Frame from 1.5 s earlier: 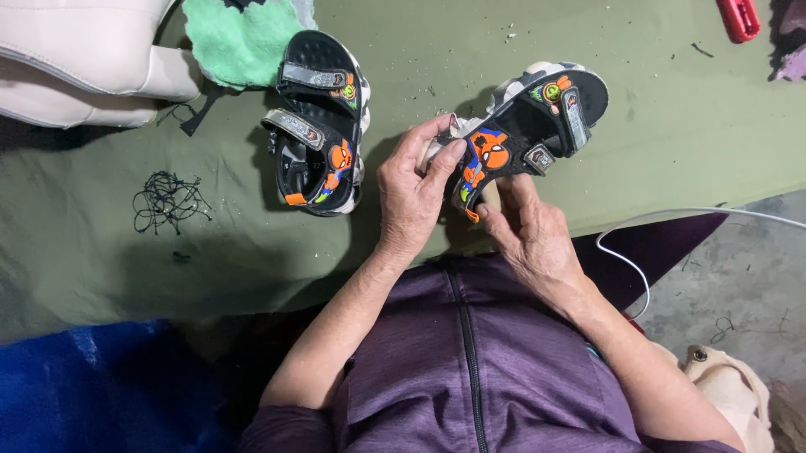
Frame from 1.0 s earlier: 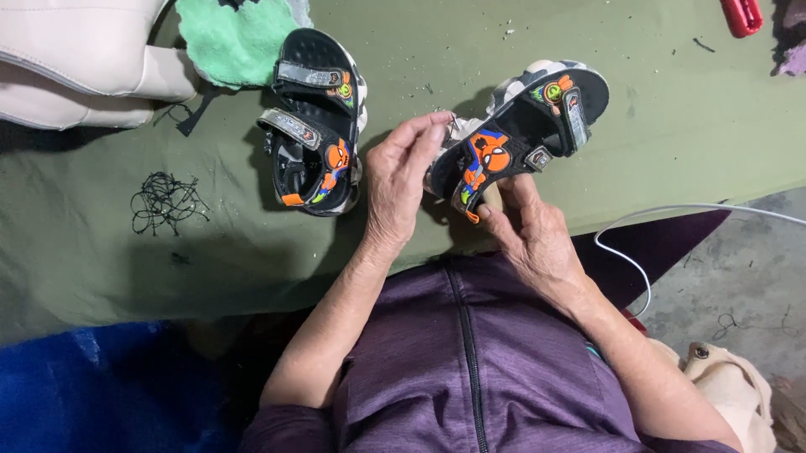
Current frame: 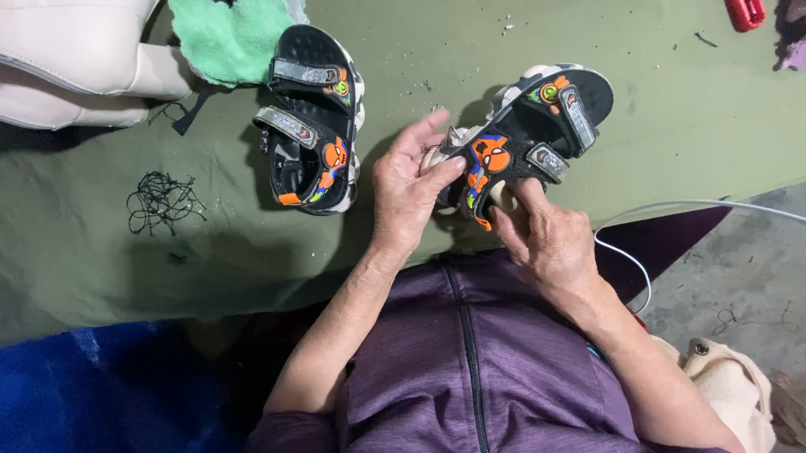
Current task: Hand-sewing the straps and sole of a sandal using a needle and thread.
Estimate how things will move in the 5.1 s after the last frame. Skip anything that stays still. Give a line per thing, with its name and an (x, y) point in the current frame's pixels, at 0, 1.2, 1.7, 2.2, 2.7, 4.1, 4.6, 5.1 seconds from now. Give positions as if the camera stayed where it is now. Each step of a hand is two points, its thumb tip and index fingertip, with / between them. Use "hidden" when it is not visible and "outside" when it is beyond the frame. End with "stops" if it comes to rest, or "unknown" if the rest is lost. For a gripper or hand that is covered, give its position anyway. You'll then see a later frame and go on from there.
black Spider-Man child's sandal: (519, 136) (518, 141) (508, 135) (499, 127) (496, 126) stops
wooden-handled sewing awl: (500, 194) (497, 207) (492, 202) (488, 197) (483, 193) stops
black sewing thread: (453, 133) (460, 132) (459, 135) (444, 130) (438, 130) (431, 127) stops
left hand: (466, 160)/(437, 111) (461, 164)/(443, 148) (460, 161)/(428, 129) (430, 135)/(439, 110) (430, 134)/(431, 109) (428, 131)/(427, 108) (424, 131)/(424, 108) (423, 130)/(427, 119)
right hand: (498, 216)/(512, 198) (485, 215)/(499, 196) (473, 204)/(473, 183) (470, 205)/(480, 190) (476, 201)/(483, 188) (463, 202)/(490, 178) (478, 195)/(482, 184) (483, 199)/(480, 194)

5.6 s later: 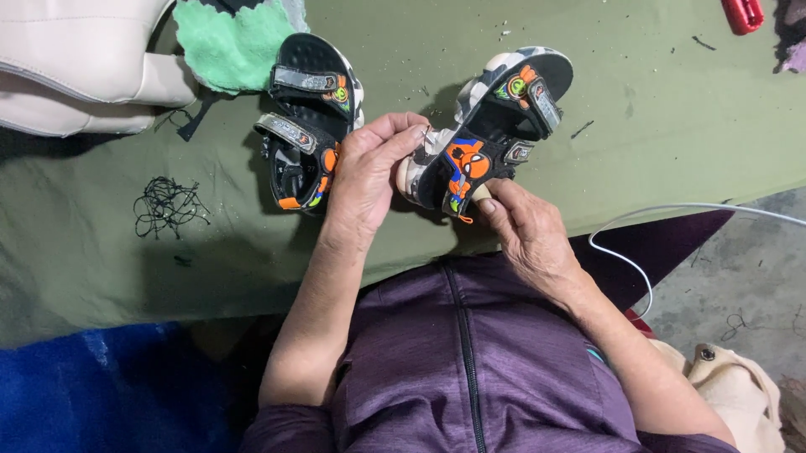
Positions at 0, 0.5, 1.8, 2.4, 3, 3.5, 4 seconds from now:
left hand: (425, 130)/(428, 123) (421, 138)/(421, 128) (414, 140)/(416, 135) (415, 130)/(418, 133) (416, 140)/(414, 141) (410, 135)/(410, 140) (420, 139)/(406, 144)

